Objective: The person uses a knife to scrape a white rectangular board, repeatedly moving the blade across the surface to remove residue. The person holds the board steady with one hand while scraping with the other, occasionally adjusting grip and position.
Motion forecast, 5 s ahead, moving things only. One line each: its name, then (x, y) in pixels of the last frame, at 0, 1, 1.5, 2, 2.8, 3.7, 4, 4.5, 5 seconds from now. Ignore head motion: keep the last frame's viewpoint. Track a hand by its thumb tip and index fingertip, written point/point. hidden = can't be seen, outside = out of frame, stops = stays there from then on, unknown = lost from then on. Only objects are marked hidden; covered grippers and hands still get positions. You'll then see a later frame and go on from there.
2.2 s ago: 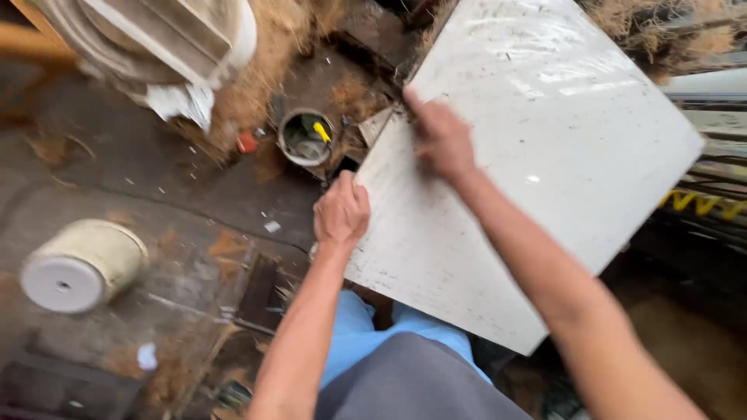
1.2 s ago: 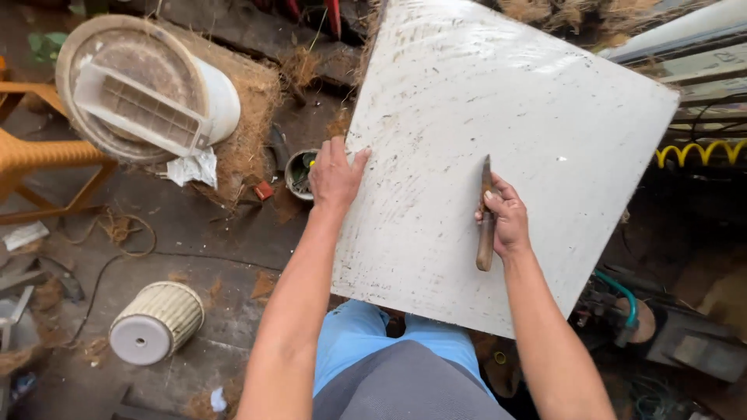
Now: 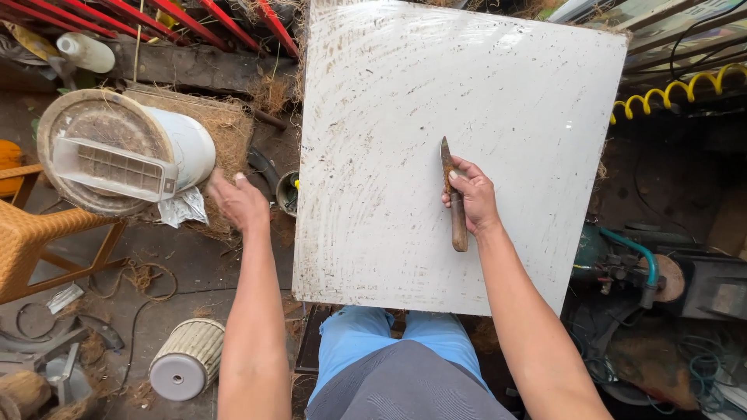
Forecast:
wooden-handled knife: (454, 195) (454, 192) (490, 115) (384, 108) (306, 173) (460, 200) (459, 198) (469, 195) (467, 195)
left hand: (239, 178)/(221, 170) (389, 194)/(381, 161) (310, 238)/(287, 218) (301, 240)/(290, 233) (302, 238)/(293, 231) (287, 169)/(281, 172) (328, 148)/(300, 135) (372, 142)/(367, 122) (417, 132)/(413, 140)
right hand: (450, 174)/(451, 160) (451, 174)/(451, 160) (491, 112)/(500, 88) (387, 101)/(379, 75) (306, 173)/(288, 165) (456, 174)/(457, 167) (455, 173)/(455, 167) (470, 166)/(465, 163) (469, 169)/(463, 166)

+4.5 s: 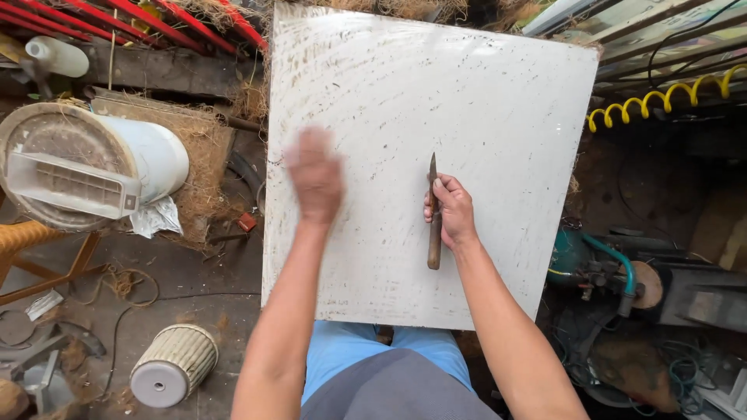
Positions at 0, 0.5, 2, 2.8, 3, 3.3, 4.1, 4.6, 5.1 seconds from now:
wooden-handled knife: (434, 210) (432, 210) (339, 79) (340, 40) (347, 52) (342, 44) (325, 54) (305, 36) (283, 25)
left hand: (335, 155)/(328, 136) (384, 144)/(379, 152) (403, 219)/(391, 182) (399, 217)/(386, 178) (396, 216)/(382, 179) (395, 216)/(379, 179) (400, 219)/(386, 181) (399, 216)/(385, 178) (397, 220)/(380, 182)
right hand: (435, 180)/(430, 177) (435, 183)/(429, 179) (344, 80)/(329, 58) (340, 27)/(327, 4) (348, 33)/(336, 13) (340, 18)/(329, 15) (312, 36)/(303, 14) (307, 29)/(295, 9) (292, 26)/(268, 4)

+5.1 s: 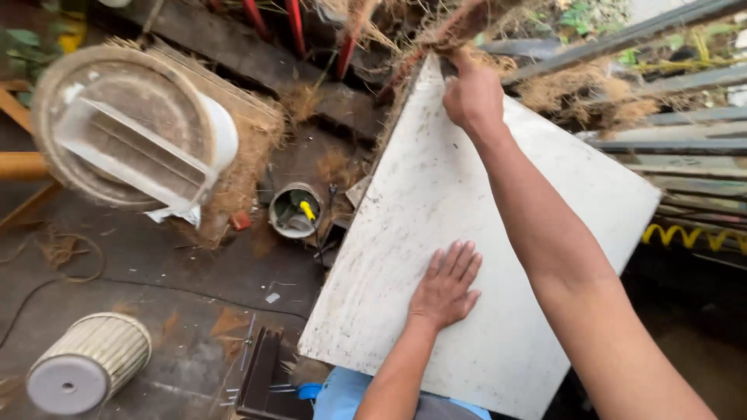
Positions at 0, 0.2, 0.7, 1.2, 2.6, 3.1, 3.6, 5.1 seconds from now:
wooden-handled knife: (453, 79) (450, 81) (414, 135) (561, 290) (591, 225) (502, 273) (515, 293) (488, 290)
left hand: (478, 291)/(481, 254) (478, 290)/(481, 252) (482, 291)/(479, 255) (459, 285)/(471, 251) (537, 204)/(565, 181) (483, 196)/(491, 158) (480, 195)/(490, 158) (473, 188)/(485, 157)
right hand: (463, 85)/(446, 55) (455, 80)/(448, 57) (412, 141)/(393, 114) (568, 278)/(581, 266) (590, 226)/(601, 205) (495, 263)/(493, 246) (511, 287)/(492, 270) (470, 279)/(462, 255)

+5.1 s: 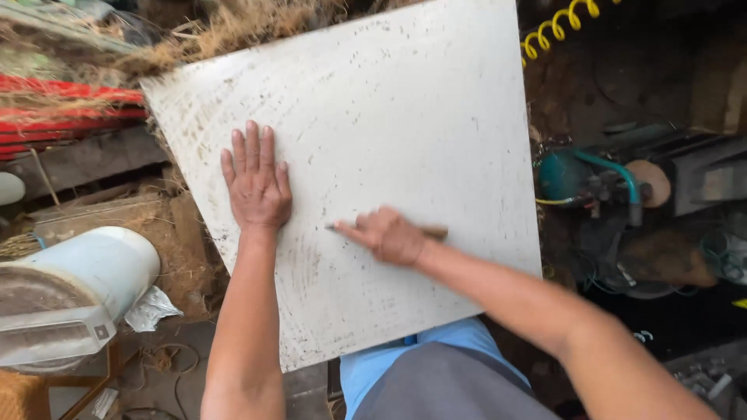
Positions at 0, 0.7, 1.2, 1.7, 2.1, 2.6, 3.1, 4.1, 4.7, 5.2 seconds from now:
wooden-handled knife: (385, 231) (461, 200) (495, 134) (517, 137) (570, 278) (567, 324) (588, 324) (531, 275) (478, 185) (387, 135)
left hand: (285, 163)/(269, 128) (294, 163)/(270, 127) (294, 164)/(270, 127) (299, 165)/(275, 128) (305, 168)/(278, 131) (481, 377)/(509, 354) (527, 404)/(540, 396) (237, 325)/(212, 329) (185, 368)/(164, 370) (397, 332)/(374, 297)
right hand: (362, 233)/(334, 222) (449, 201)/(426, 183) (500, 140)/(487, 133) (520, 135)/(517, 109) (581, 259)/(568, 262) (567, 327)/(565, 306) (594, 329)/(590, 311) (530, 294)/(534, 274) (480, 198)/(490, 172) (391, 168)/(370, 144)

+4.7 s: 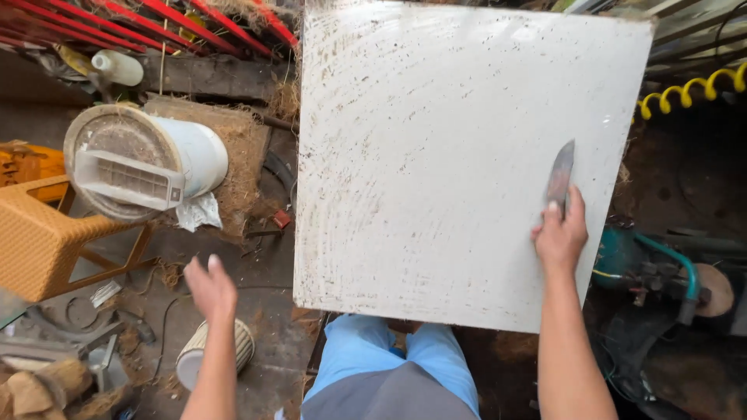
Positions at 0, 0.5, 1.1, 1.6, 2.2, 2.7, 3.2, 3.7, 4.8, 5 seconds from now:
wooden-handled knife: (557, 196) (489, 122) (446, 126) (526, 110) (468, 105) (405, 128) (470, 77) (426, 115) hidden hidden
left hand: (224, 260)/(204, 255) (420, 312)/(416, 266) (418, 328)/(417, 268) (420, 326)/(422, 268) (420, 328)/(425, 268) (420, 326)/(422, 269) (421, 325)/(422, 268) (419, 326)/(419, 268) (434, 300)/(431, 263) (433, 301)/(421, 262)
right hand: (554, 208)/(573, 189) (478, 155)/(471, 125) (465, 167)/(451, 132) (504, 147)/(513, 113) (461, 146)/(456, 102) (435, 154)/(420, 109) (461, 113)/(460, 78) (439, 142)/(431, 108) (665, 235)/(665, 244) (672, 243)/(674, 253)

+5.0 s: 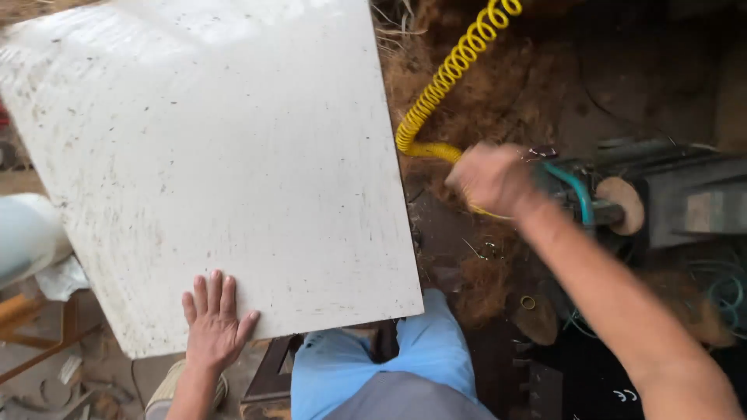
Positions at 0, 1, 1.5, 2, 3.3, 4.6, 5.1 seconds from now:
wooden-handled knife: hidden (405, 37) (483, 243) (462, 258) (375, 100) (419, 241) (459, 63)
left hand: (254, 311)/(228, 273) (292, 205)/(260, 176) (298, 146)/(268, 124) (297, 144)/(269, 122) stops
right hand: (465, 174)/(473, 185) (433, 68)/(407, 31) (498, 253)/(467, 229) (479, 257)/(447, 236) (392, 121)/(389, 121) (426, 236)/(423, 234) (465, 85)/(476, 88)

